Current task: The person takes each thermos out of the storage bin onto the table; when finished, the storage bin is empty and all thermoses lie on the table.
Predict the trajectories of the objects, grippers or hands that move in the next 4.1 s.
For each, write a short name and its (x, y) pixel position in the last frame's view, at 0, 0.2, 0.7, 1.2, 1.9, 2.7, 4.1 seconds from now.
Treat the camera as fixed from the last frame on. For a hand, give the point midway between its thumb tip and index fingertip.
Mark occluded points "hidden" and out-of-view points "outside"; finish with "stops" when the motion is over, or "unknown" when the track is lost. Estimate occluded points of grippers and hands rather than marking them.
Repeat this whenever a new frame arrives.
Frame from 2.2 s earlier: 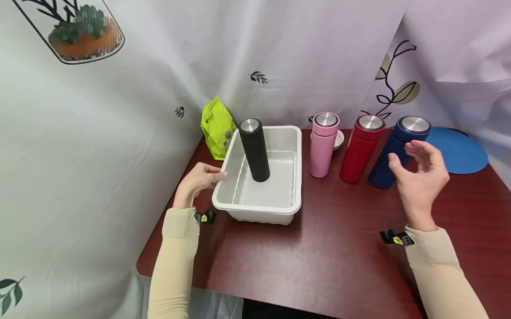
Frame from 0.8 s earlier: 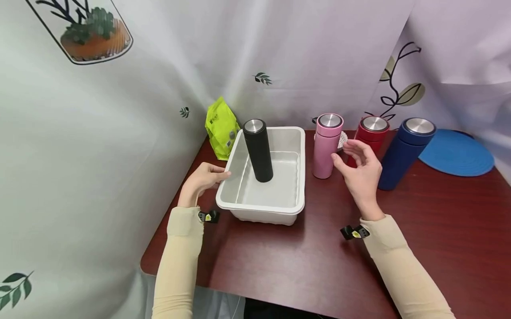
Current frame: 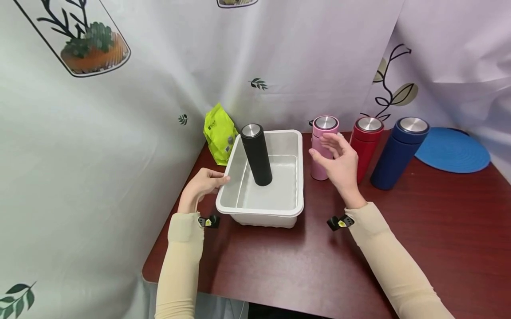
right hand: (315, 143) (312, 139) (301, 138) (291, 138) (274, 138) (256, 146) (256, 143)

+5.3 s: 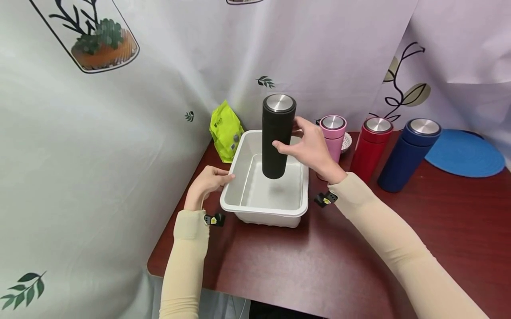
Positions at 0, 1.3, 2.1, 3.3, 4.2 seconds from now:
black thermos: (277, 136) (314, 130) (346, 135) (368, 160) (385, 174)
right hand: (275, 133) (313, 124) (347, 130) (370, 155) (389, 169)

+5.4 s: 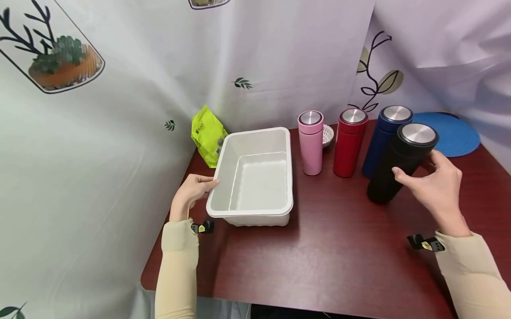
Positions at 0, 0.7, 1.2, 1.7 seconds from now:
black thermos: (400, 164) (413, 161) (421, 155) (427, 150)
right hand: (404, 157) (419, 154) (429, 150) (434, 146)

